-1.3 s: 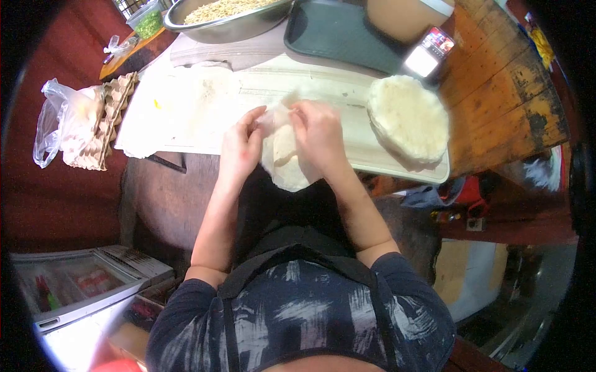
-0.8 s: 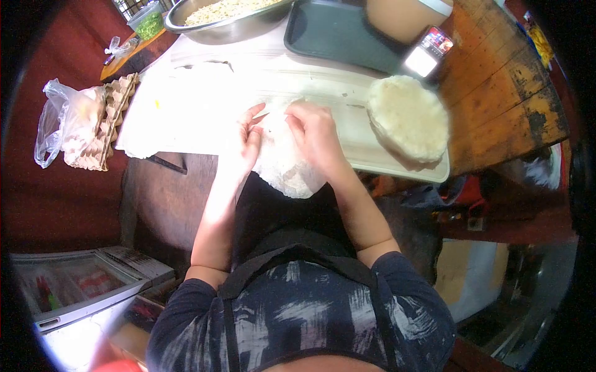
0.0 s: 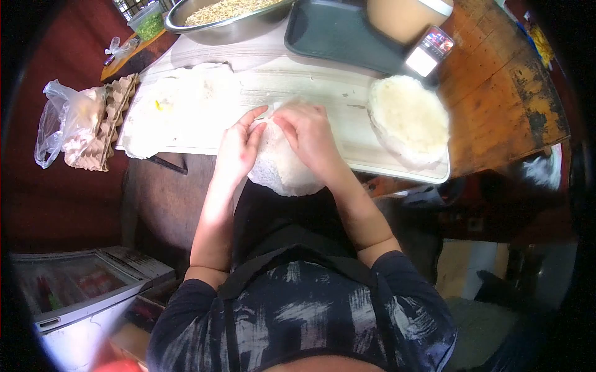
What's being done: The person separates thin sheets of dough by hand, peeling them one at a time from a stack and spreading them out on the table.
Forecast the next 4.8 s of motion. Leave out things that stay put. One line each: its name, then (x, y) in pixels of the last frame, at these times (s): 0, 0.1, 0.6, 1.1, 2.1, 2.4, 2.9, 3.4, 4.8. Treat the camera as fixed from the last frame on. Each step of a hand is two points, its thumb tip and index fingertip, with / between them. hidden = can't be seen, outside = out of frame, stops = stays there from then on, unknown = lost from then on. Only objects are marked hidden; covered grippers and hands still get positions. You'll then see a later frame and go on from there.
thin round dough sheet: (277, 154) (277, 156) (277, 156) (275, 159) (273, 156) (272, 154) (268, 154) (259, 140) (204, 128)
thin round dough sheet: (298, 152) (298, 153) (296, 153) (297, 157) (293, 155) (293, 153) (293, 151) (304, 134) (382, 127)
left hand: (261, 124)/(262, 108) (259, 124)/(260, 108) (256, 126)/(261, 112) (258, 124)/(261, 109) (262, 118)/(265, 108) (257, 120)/(256, 112) (255, 108)/(260, 119) (227, 101)/(232, 112) (159, 108)/(169, 112)
right hand: (278, 119)/(278, 117) (286, 114)/(286, 113) (288, 116)/(291, 110) (280, 117)/(281, 114) (273, 115)/(278, 110) (283, 111)/(287, 110) (282, 112)/(285, 116) (314, 97)/(315, 106) (407, 94)/(402, 97)

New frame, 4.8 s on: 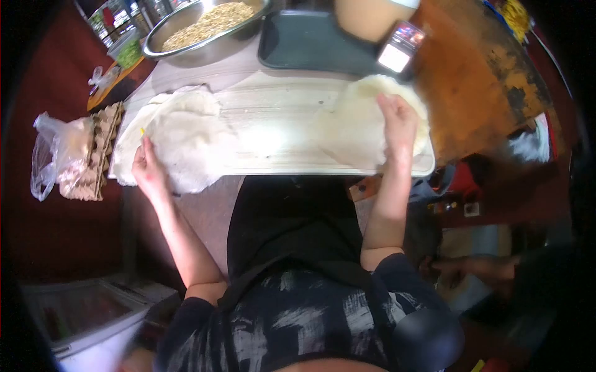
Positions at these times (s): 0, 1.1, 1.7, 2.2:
thin round dough sheet: (189, 151) (292, 159) (339, 111) (387, 115)
thin round dough sheet: (359, 128) (388, 114) hidden hidden
thin creased dough sheet: (174, 130) (174, 130) (182, 126) (186, 121)
left hand: (145, 135)/(155, 138) (281, 139)/(300, 130) (150, 158)/(158, 165) (182, 140)/(183, 148)
right hand: (378, 92)/(375, 96) (327, 141)/(326, 89) (363, 91)/(358, 73) (412, 103)/(417, 91)

